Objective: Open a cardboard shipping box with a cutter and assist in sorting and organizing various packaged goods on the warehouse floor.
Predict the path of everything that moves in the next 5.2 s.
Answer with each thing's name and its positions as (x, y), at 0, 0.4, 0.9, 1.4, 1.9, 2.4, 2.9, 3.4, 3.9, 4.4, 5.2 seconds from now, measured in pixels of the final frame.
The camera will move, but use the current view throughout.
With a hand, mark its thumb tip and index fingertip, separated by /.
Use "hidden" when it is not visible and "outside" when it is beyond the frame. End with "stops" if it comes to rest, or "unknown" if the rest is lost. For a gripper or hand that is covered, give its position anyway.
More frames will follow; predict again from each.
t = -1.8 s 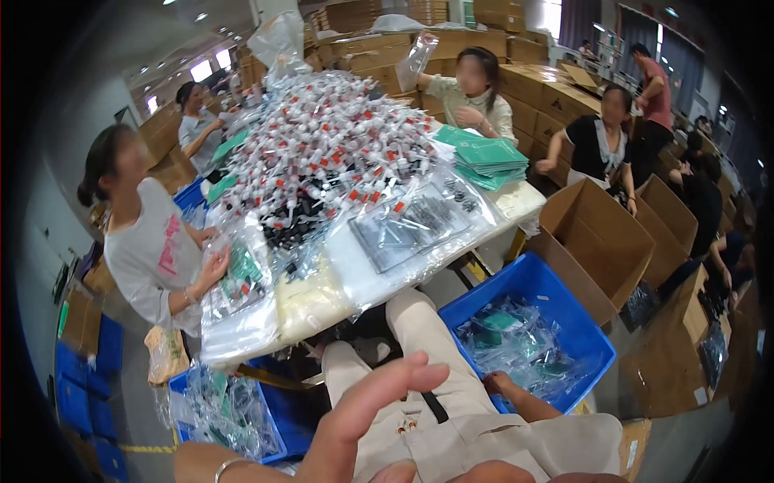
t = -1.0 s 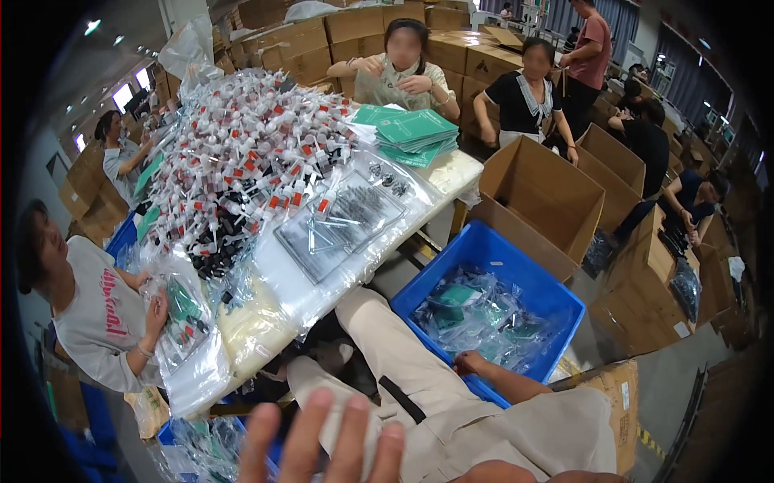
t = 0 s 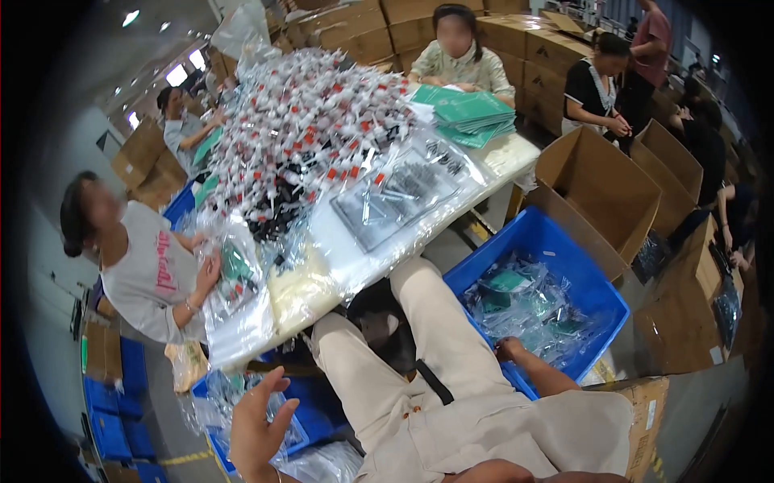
white plastic sack: (324, 464) (324, 464) (324, 464) (324, 464) (324, 464) (324, 464) (324, 464) outside (275, 478) (290, 460) (330, 447)
blue plastic bin of bagged kits: (538, 302) (537, 303) (554, 304) (552, 307) (537, 303) hidden hidden hidden hidden hidden (446, 249)
left hand: (291, 407)/(276, 373) (316, 391)/(307, 357) (389, 345)/(396, 317) (433, 351)/(446, 316) (339, 367)/(330, 345) (351, 423)/(344, 423) (391, 453)/(386, 454) outside (318, 478)/(322, 482) (310, 466)/(318, 468) (350, 433)/(350, 436)
right hand: (496, 343)/(493, 345) (495, 344)/(491, 345) (492, 373)/(489, 378) (494, 369)/(491, 374) (486, 344)/(486, 345) unknown

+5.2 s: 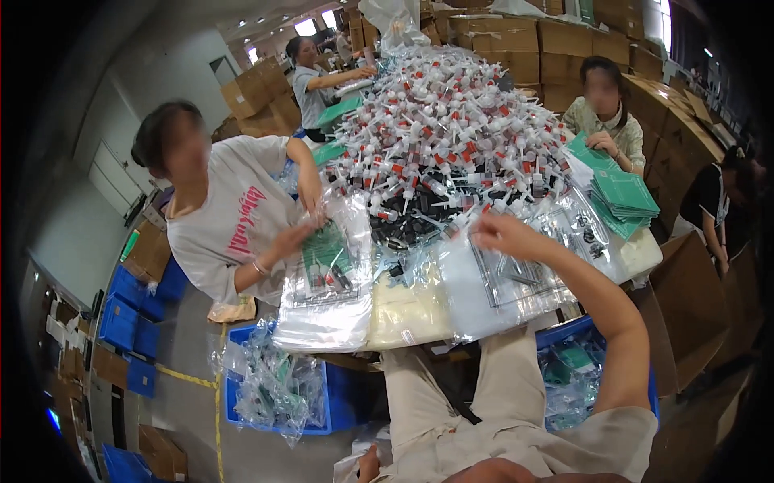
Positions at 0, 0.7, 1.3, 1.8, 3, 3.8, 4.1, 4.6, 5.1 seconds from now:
white plastic sack: (360, 459) (367, 439) hidden hidden hidden hidden hidden hidden hidden
blue plastic bin of bagged kits: (587, 374) (587, 374) (587, 374) (595, 387) (601, 384) (615, 368) stops
bunch of small red-labeled glue bottles: hidden hidden hidden (515, 230) (515, 230) (515, 230) (515, 230) (501, 221) (461, 218)
left hand: (374, 443)/(371, 445) (437, 329)/(432, 317) (518, 295)/(512, 266) (514, 287)/(508, 260) (523, 299)/(515, 271) (524, 290)/(518, 266) (542, 282)/(532, 263) (534, 258)/(543, 242) (464, 251)/(476, 240)
right hand: (481, 242)/(481, 231) (445, 170)/(461, 147) (457, 261)/(455, 226) (532, 428)/(538, 425) (533, 369)/(529, 371) (572, 359)/(565, 355) (576, 341)/(567, 337) (564, 279)/(563, 258) (543, 297)/(540, 271)

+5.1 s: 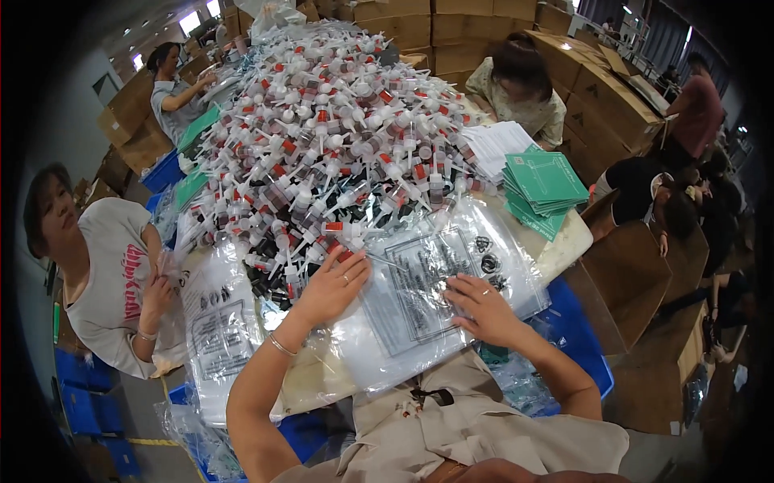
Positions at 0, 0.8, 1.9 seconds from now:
clear printed plastic bag: (429, 287) (443, 279) (437, 292)
bunch of small red-labeled glue bottles: (342, 251) (330, 232) (330, 232)
left hand: (355, 287)/(366, 271) (485, 310)/(480, 281) (411, 298)/(415, 281)
right hand: (458, 322)/(449, 295) (498, 286)/(493, 278) (512, 291)/(512, 297)

